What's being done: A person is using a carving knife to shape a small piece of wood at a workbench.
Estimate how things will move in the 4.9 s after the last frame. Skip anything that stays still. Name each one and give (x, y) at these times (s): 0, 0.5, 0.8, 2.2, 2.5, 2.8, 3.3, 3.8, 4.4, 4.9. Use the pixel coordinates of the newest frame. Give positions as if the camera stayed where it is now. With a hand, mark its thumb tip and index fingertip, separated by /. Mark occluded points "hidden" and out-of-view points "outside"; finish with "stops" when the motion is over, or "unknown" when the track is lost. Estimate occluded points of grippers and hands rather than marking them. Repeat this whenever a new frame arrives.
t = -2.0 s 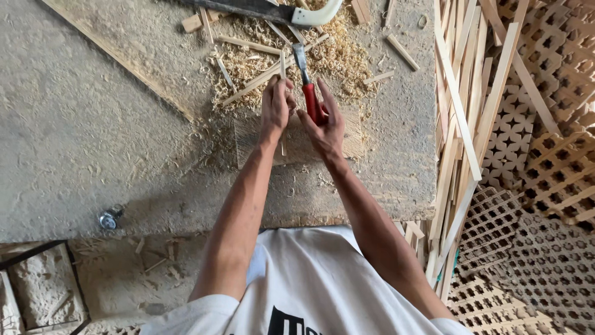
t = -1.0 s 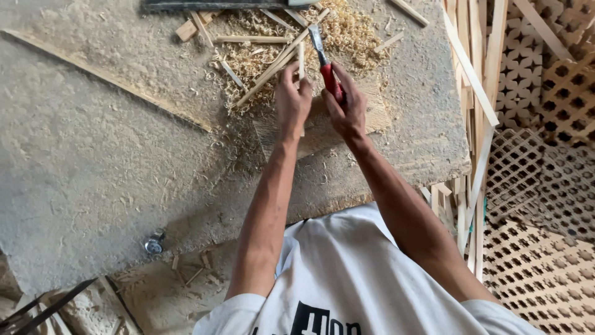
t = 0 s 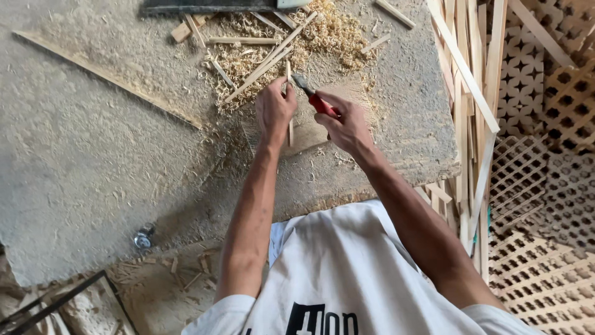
red-handled carving knife: (314, 99) (307, 97) (306, 94) (303, 91) (300, 91) (301, 89) stops
right hand: (320, 119)/(319, 94) (309, 117)/(307, 94) (309, 114)/(307, 93) (305, 109)/(300, 86) (303, 108)/(299, 87) (305, 106)/(301, 85) (304, 107)/(301, 84) (306, 106)/(302, 86) (309, 103)/(305, 79) (305, 105)/(300, 82)

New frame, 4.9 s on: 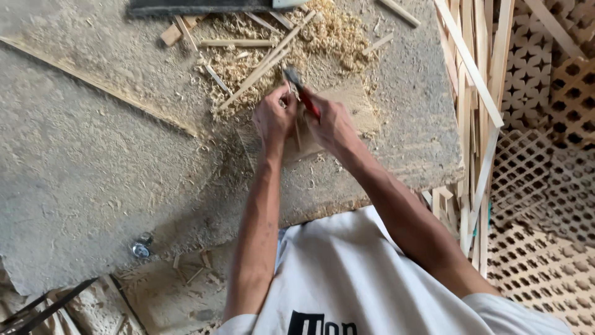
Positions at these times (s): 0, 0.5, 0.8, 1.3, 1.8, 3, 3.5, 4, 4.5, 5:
red-handled carving knife: (304, 95) (301, 90) (305, 96) (301, 94) (300, 96) (300, 97) (298, 98) (294, 95) (297, 93) (301, 83)
small thin wooden stick: (292, 106) (291, 105) (294, 104) (294, 106) (295, 106) (280, 96) (278, 95) (275, 90) (278, 89) (284, 88)
left hand: (293, 94)/(293, 96) (296, 96)/(293, 94) (297, 96)/(293, 93) (296, 97)/(292, 92) (296, 99)/(293, 91) (279, 92)/(278, 83) (276, 89)/(280, 81) (278, 81)/(284, 79) (283, 78)/(288, 81) (290, 78)/(292, 89)
right hand: (305, 114)/(299, 89) (302, 109)/(296, 84) (307, 115)/(299, 95) (304, 111)/(298, 91) (304, 114)/(299, 89) (310, 124)/(307, 97) (307, 124)/(304, 97) (300, 120)/(298, 93) (302, 117)/(301, 92) (304, 111)/(306, 84)

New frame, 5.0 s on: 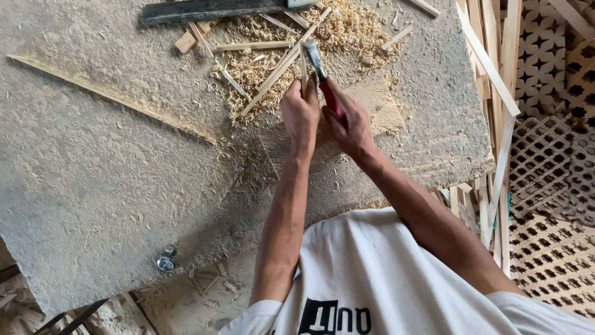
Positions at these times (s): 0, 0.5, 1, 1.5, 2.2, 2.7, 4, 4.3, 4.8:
red-handled carving knife: (324, 83) (323, 88) (318, 100) (318, 99) (315, 99) (316, 101) (317, 98) (319, 94) (315, 101)
small thin wooden stick: (305, 89) (293, 88) (292, 90) (291, 90) (289, 92) (290, 91) stops
left hand: (312, 79)/(313, 91) (289, 78)/(304, 85) (288, 81)/(298, 86) (290, 79)/(301, 90) (287, 78)/(297, 90) (294, 82)/(299, 88) (299, 79)/(306, 88) (306, 76)/(311, 91) (297, 80)/(305, 90)
right hand: (327, 112)/(329, 84) (333, 111)/(331, 89) (329, 116)/(323, 97) (329, 119)/(323, 99) (328, 117)/(321, 97) (327, 118)/(318, 96) (327, 118)/(320, 95) (327, 112)/(322, 89) (328, 119)/(320, 99)

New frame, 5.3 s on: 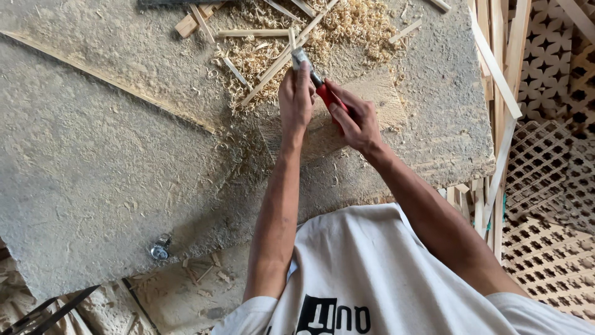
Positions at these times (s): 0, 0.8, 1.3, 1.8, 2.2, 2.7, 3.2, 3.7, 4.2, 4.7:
left hand: (303, 67)/(311, 76) (307, 68)/(314, 83) (304, 68)/(314, 84) (312, 69)/(317, 87) (319, 68)/(322, 92) (287, 69)/(301, 78) (298, 71)/(305, 73) (303, 70)/(308, 76) (308, 68)/(312, 81) (307, 66)/(315, 80)

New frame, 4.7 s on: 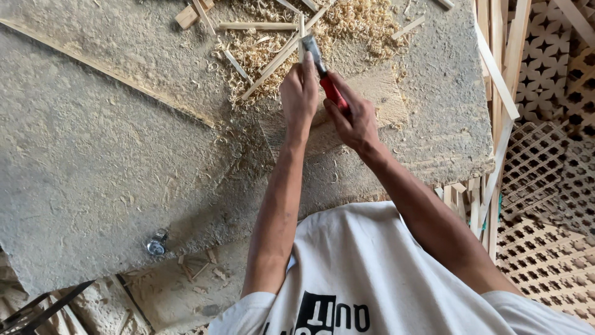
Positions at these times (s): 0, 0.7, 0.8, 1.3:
left hand: (309, 62)/(317, 76) (300, 70)/(308, 76) (300, 72)/(307, 78) (304, 66)/(310, 75)
right hand: (330, 102)/(334, 75) (326, 113)/(325, 85) stops

